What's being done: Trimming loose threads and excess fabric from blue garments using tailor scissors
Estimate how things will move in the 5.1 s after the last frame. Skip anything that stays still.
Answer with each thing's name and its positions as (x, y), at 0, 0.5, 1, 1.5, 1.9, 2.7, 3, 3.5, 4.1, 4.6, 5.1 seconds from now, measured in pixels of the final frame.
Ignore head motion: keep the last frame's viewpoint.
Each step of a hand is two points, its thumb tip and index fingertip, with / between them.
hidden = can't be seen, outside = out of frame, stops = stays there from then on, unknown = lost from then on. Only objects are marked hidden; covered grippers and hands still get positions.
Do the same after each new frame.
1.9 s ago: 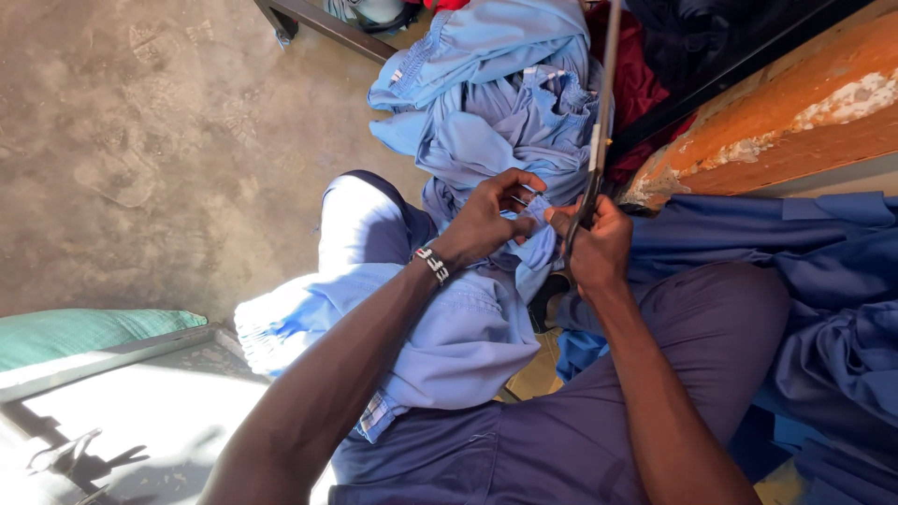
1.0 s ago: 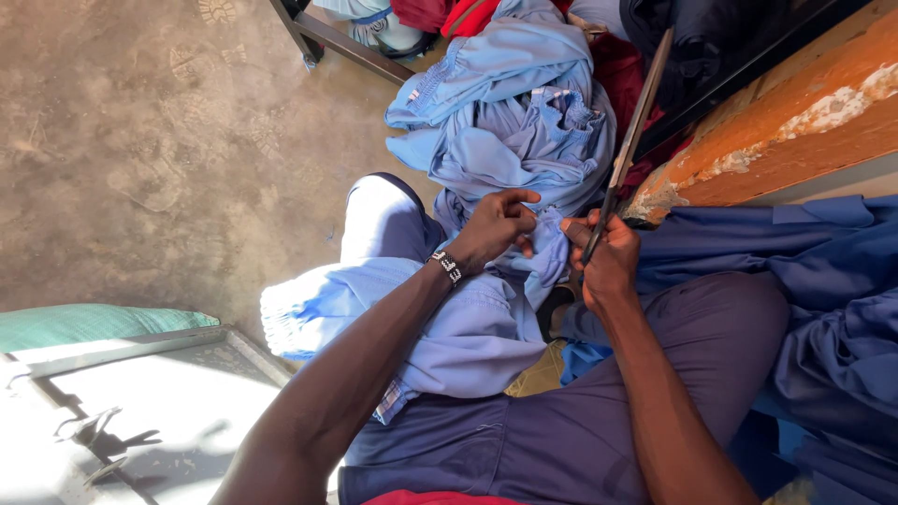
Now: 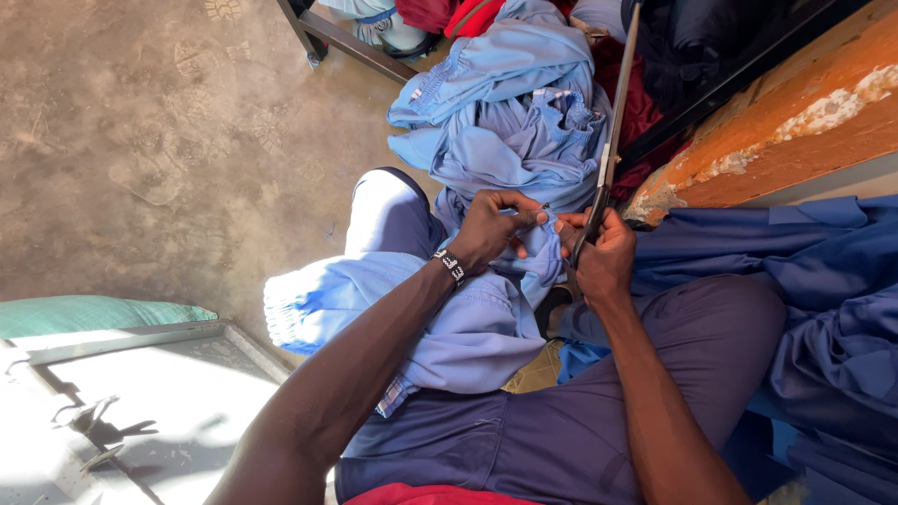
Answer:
large tailor scissors: (606, 168) (515, 228) (506, 245) (507, 238) (515, 231) (549, 206) (552, 204) (550, 204) (596, 178) (624, 178) (638, 171)
left hand: (545, 216)/(544, 209) (465, 146)/(470, 147) (449, 139)/(453, 140) (462, 141)/(463, 144) (457, 151)/(458, 145) (493, 157)/(496, 161) (497, 164)/(499, 168) (495, 164)/(496, 170) (535, 209)/(548, 203) (574, 224)/(562, 223) (558, 226)/(567, 213)
right hand: (556, 222)/(578, 222) (506, 272)/(522, 283) (506, 274)/(518, 302) (499, 265)/(514, 305) (503, 272)/(522, 290) (531, 264)/(574, 262) (537, 263)/(578, 259) (537, 266)/(579, 258) (560, 233)/(582, 234) (576, 232)/(593, 234) (578, 226)/(604, 230)

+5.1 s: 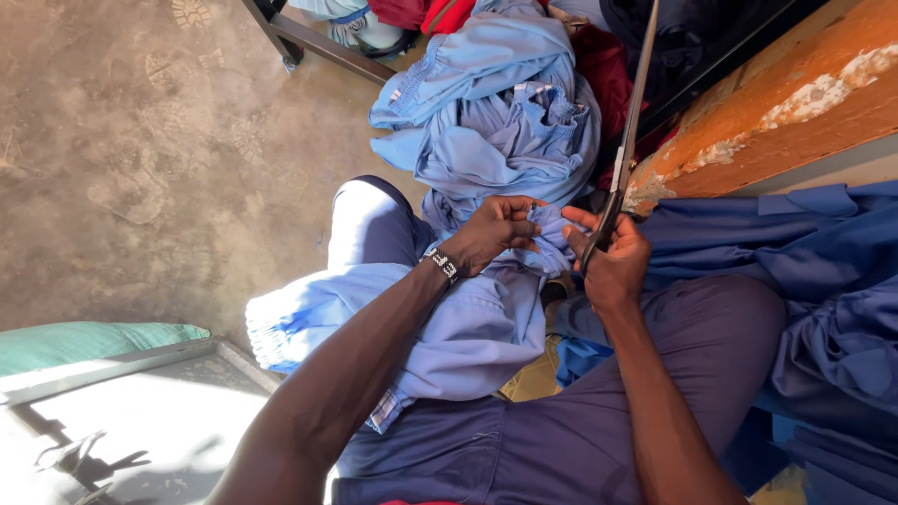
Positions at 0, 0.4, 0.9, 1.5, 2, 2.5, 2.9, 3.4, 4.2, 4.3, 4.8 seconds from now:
large tailor scissors: (622, 168) (598, 169) (604, 172) (625, 166) (590, 175) (582, 175) (597, 172) (593, 171) (529, 223) (513, 230) (839, 194)
light blue elastic-waist shorts: (442, 325) (442, 324) (444, 324) (445, 324) (448, 322) (444, 324) (448, 324) (447, 323) (454, 346) (461, 336) (637, 276)
left hand: (544, 227)/(552, 213) (538, 227)/(547, 209) (545, 249)/(558, 217) (532, 217)/(525, 186) (554, 232)/(533, 193) (548, 233)/(551, 209) (544, 226)/(554, 204) (549, 231)/(549, 206) (404, 330)/(388, 294) (442, 306)/(429, 266) (573, 421)/(581, 281)
right hand: (563, 227)/(590, 230) (552, 229)/(573, 224) (558, 230)/(576, 231) (572, 223)/(589, 223) (557, 228)/(571, 222) (558, 232)/(569, 234) (561, 234)/(573, 230) (559, 238)/(569, 233) (488, 321)/(530, 304) (477, 336)/(519, 313) (667, 278)/(713, 277)

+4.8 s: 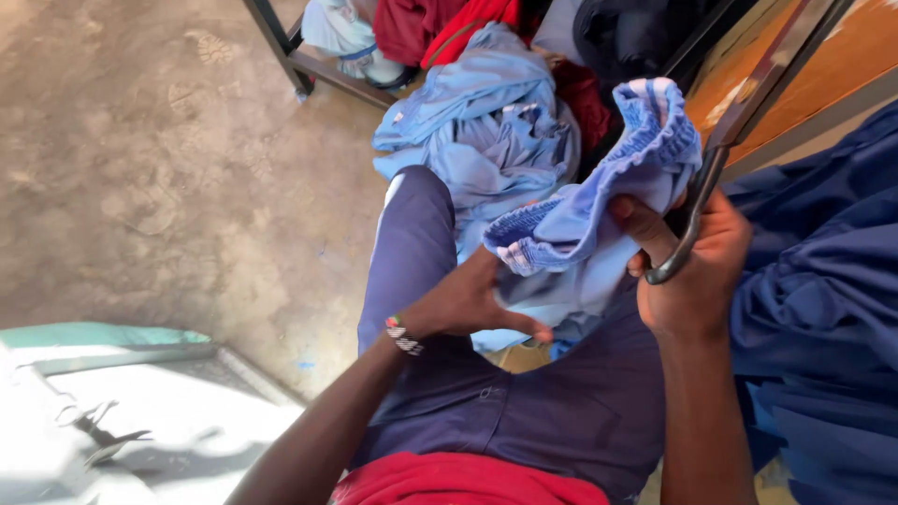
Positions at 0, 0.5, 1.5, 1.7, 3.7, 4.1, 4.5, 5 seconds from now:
large tailor scissors: (732, 126) (671, 177) (636, 212) (626, 212) outside (691, 165) (509, 130) (570, 142)
light blue elastic-waist shorts: (596, 210) (442, 131) hidden hidden hidden hidden hidden hidden
light blue elastic-waist shorts: hidden hidden (544, 110) (544, 110) (503, 61) (348, 24) (374, 157) (430, 184)
light blue garment with striped tag: hidden hidden (530, 217) (530, 217) (633, 208) (538, 193) stops
left hand: (551, 336)/(553, 224) (567, 239)/(548, 154) (553, 13)/outside outside (453, 43)/(440, 47) (365, 190)/(350, 163) (461, 260)/(457, 234) (523, 309)/(502, 294)
right hand: (619, 207)/(655, 208) (602, 248)/(635, 258) (598, 253)/(609, 263) (591, 256)/(602, 265) (759, 224)/(797, 236) (634, 224)/(650, 226) (483, 220)/(511, 216) (521, 235)/(562, 224)

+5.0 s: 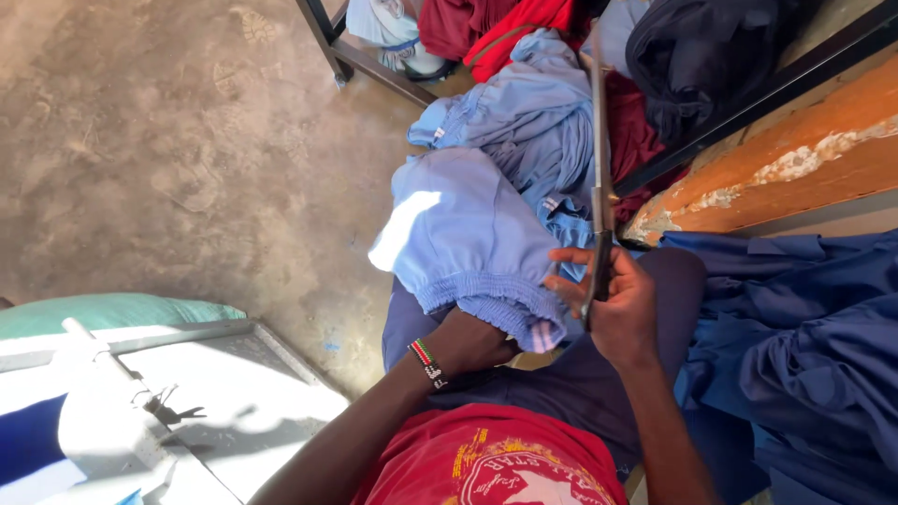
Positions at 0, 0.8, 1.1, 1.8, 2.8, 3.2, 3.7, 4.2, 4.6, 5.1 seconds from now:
large tailor scissors: (602, 203) (566, 212) (689, 205) (676, 172) (598, 175) (584, 208) (541, 247) (570, 231) (652, 197) outside
light blue elastic-waist shorts: (470, 238) (492, 241) (511, 245) (524, 244) (513, 234) (513, 234) (513, 227) (513, 234) (537, 245) (635, 235)
loose blue thread strands: hidden hidden hidden (557, 204) (77, 263) (309, 323) hidden hidden hidden hidden
loose blue thread strands: hidden hidden hidden hidden hidden hidden (510, 281) (379, 275) hidden hidden
left hand: (541, 345)/(523, 326) (500, 273)/(506, 253) (516, 257)/(518, 258) (542, 180)/(536, 161) (6, 302)/(28, 292) (321, 337)/(288, 272) (516, 285)/(513, 268) (283, 269)/(288, 269) (326, 280)/(304, 276) (598, 283)/(620, 260)
right hand: (547, 283)/(585, 277) (541, 265)/(560, 268) (619, 260)/(647, 272) (601, 239)/(631, 255) (566, 236)/(584, 237) (555, 271)/(576, 268) (523, 310)/(547, 304) (537, 297)/(561, 290) (594, 253)/(622, 265) (806, 253)/(839, 296)

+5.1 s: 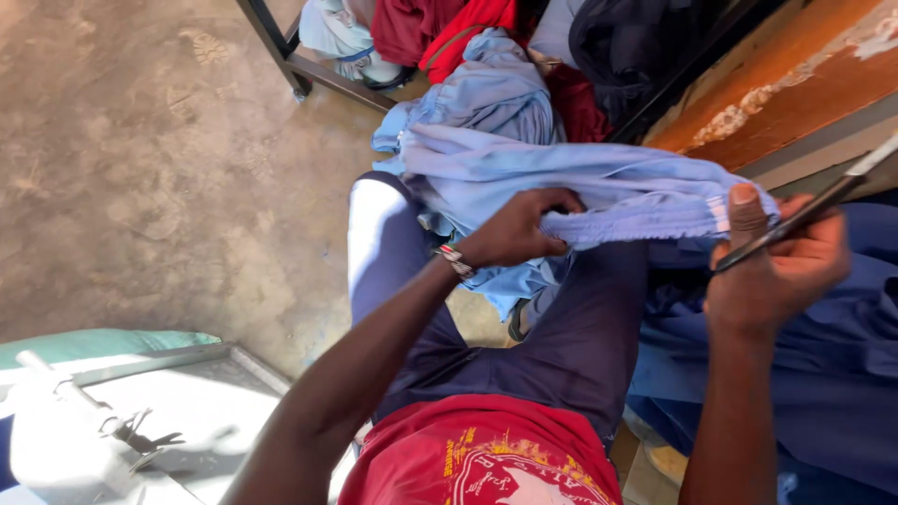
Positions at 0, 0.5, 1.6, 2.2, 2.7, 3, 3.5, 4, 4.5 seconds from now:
large tailor scissors: (856, 171) (635, 158) (652, 116) (562, 162) (554, 229) (556, 238) (535, 240) (543, 241) (557, 184)
light blue elastic-waist shorts: (589, 189) (510, 236) (519, 220) (502, 223) (507, 220) (496, 221) (467, 221) (465, 217) (475, 211)
left hand: (562, 243)/(580, 219) (484, 204)/(492, 186) (545, 231)/(550, 222) (517, 223)/(518, 227) (503, 197)/(500, 192) (503, 193)/(501, 191) (477, 194)/(479, 196) (488, 199)/(485, 201) (505, 204)/(508, 204)
right hand: (741, 182)/(776, 219) (562, 250)/(602, 239) (586, 216)/(620, 209) (522, 240)/(547, 238) (544, 291)/(586, 280) (537, 304)/(584, 288) (513, 302)/(564, 278) (537, 297)/(571, 280) (531, 273)/(569, 244)

